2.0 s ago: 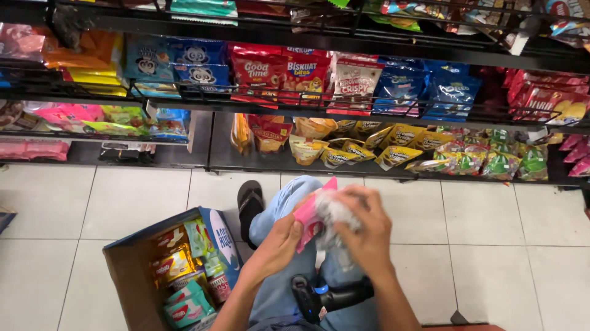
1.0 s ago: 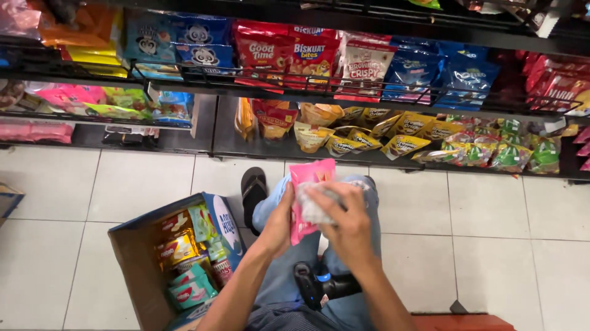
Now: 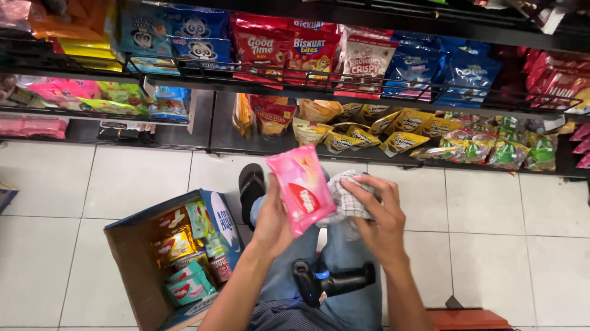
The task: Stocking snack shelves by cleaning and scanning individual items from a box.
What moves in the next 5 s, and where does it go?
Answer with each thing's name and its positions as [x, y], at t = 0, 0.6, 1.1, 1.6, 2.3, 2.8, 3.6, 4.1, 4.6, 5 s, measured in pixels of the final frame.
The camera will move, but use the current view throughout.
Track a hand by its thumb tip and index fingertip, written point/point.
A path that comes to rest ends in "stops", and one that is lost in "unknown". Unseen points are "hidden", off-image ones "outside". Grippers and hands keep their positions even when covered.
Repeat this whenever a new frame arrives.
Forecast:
pink Nabati wafer packet: [301, 189] [300, 193] [329, 217] [297, 209] [301, 231] [290, 191] [319, 214] [296, 191] [269, 179] [294, 194]
checkered cleaning cloth: [346, 196] [359, 209] [382, 203] [345, 212] [335, 212] [314, 207] [352, 193] [346, 210] [346, 220] [346, 220]
left hand: [270, 175]/[305, 166] [262, 175]/[305, 169] [310, 197]/[330, 200] [274, 188]/[313, 184] [297, 205]/[319, 203] [268, 181]/[297, 181] [297, 198]/[320, 193] [286, 186]/[305, 177] [235, 174]/[270, 164] [271, 180]/[293, 180]
right hand: [344, 214]/[340, 186] [369, 212]/[365, 187] [361, 204]/[367, 184] [327, 226]/[319, 201] [323, 224]/[319, 195] [307, 236]/[284, 221] [335, 200]/[328, 178] [341, 224]/[332, 192] [329, 252]/[320, 214] [340, 299]/[325, 259]

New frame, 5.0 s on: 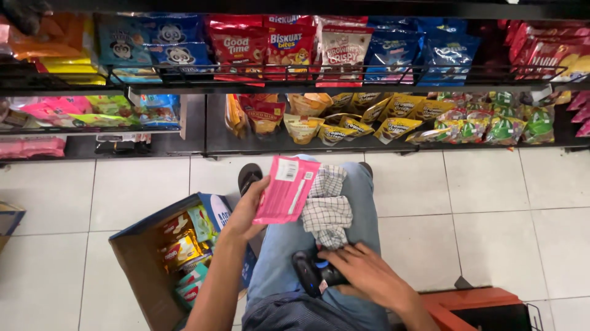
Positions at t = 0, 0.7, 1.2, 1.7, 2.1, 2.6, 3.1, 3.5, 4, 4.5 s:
pink Nabati wafer packet: [287, 189] [289, 203] [290, 194] [308, 168] [355, 175] outside hidden outside outside outside
black barcode scanner: [318, 273] [345, 237] [334, 252] [326, 272] stops
left hand: [262, 177]/[285, 176] [283, 192]/[300, 188] [282, 195]/[300, 175] [310, 195]/[307, 148] [339, 199]/[393, 207] [403, 112]/[456, 40] unknown
right hand: [338, 291]/[321, 252] [353, 263]/[355, 221] [351, 275]/[343, 237] [346, 261]/[341, 230] [375, 188]/[373, 152] outside unknown

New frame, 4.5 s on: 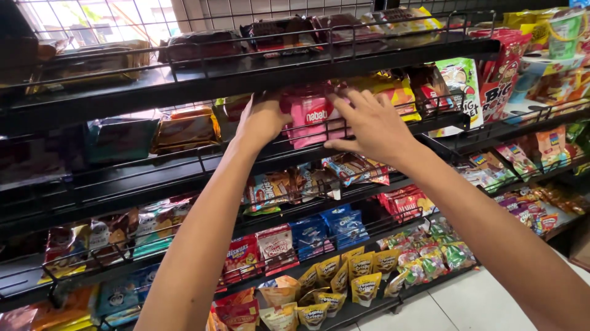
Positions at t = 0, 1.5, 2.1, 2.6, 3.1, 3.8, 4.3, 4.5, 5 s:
left hand: [291, 119]/[286, 90] outside outside outside outside outside outside outside outside
right hand: [328, 144]/[333, 95] outside outside outside outside outside outside outside outside

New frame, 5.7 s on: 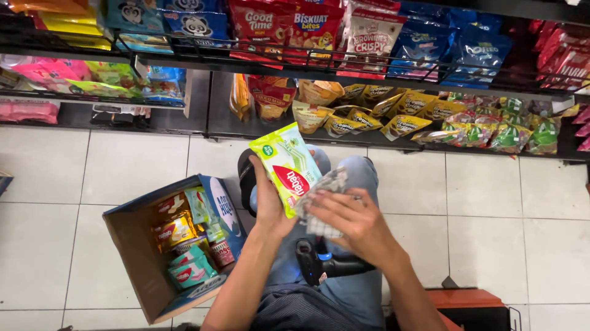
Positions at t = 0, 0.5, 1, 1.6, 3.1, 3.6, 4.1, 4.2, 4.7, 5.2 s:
checkered cleaning cloth: [324, 206] [360, 171] [384, 195] [370, 205] [327, 194] [378, 168] [371, 200] [378, 182] [351, 181] [355, 193]
lime green Nabati wafer packet: [287, 169] [324, 195] [314, 182] [309, 175] [306, 159] [322, 182] [305, 174] [318, 183] [281, 158] [292, 166]
left hand: [251, 155]/[298, 143] [304, 171]/[332, 170] [305, 178]/[312, 170] [294, 165]/[305, 155] [284, 152]/[323, 143] [297, 167]/[329, 160] [273, 161]/[305, 154] [297, 170]/[318, 162] [266, 151]/[290, 140] [265, 152]/[294, 146]
right hand: [328, 231]/[311, 204] [346, 198]/[348, 158] [381, 211]/[376, 173] [369, 220]/[358, 183] [325, 244]/[302, 213] [356, 190]/[365, 153] [367, 212]/[357, 183] [374, 189]/[373, 159] [339, 212]/[332, 185] [331, 232]/[334, 191]

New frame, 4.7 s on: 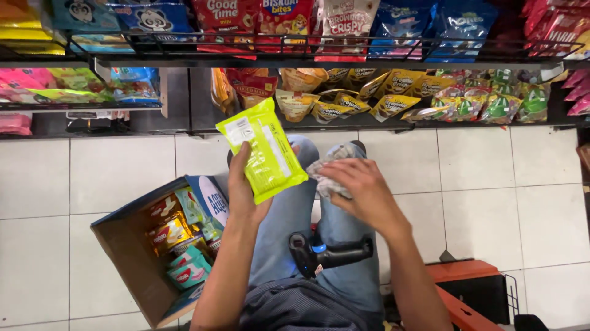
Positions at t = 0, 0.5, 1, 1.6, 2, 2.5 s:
checkered cleaning cloth: [332, 172] [334, 185] stops
black barcode scanner: [325, 254] [325, 254] [316, 247] [339, 241] [321, 245] [320, 263]
lime green Nabati wafer packet: [262, 151] [276, 158] [291, 174] [289, 191] [297, 174] [321, 162]
left hand: [245, 145]/[270, 131] [245, 146]/[276, 136] [272, 159]/[294, 162] [283, 182]/[299, 176] [302, 203]/[303, 152] [332, 193]/[300, 131]
right hand: [327, 201]/[318, 174] [320, 223]/[320, 181] [326, 270]/[316, 231] [342, 250]/[344, 216] [328, 265]/[323, 232] [343, 234]/[348, 206]

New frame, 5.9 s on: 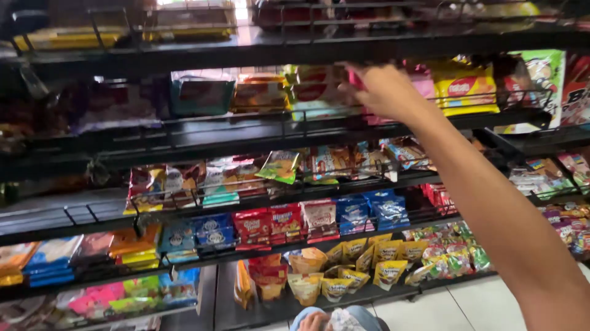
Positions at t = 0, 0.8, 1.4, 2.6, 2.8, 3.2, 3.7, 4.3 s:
checkered cleaning cloth: [348, 321] outside outside [332, 313] [318, 313] [318, 306] [315, 306] [313, 294]
lime green Nabati wafer packet: outside outside outside outside [262, 330] [301, 288] [294, 298] [300, 322]
left hand: outside/[322, 322] outside outside outside outside [303, 323]/[299, 311] [294, 326]/[312, 319] outside
right hand: [342, 90]/[343, 64] outside/[305, 330] outside [332, 290]/[330, 276] [325, 297]/[324, 273] [321, 312]/[318, 282] [315, 329]/[312, 298] [315, 325]/[304, 299]

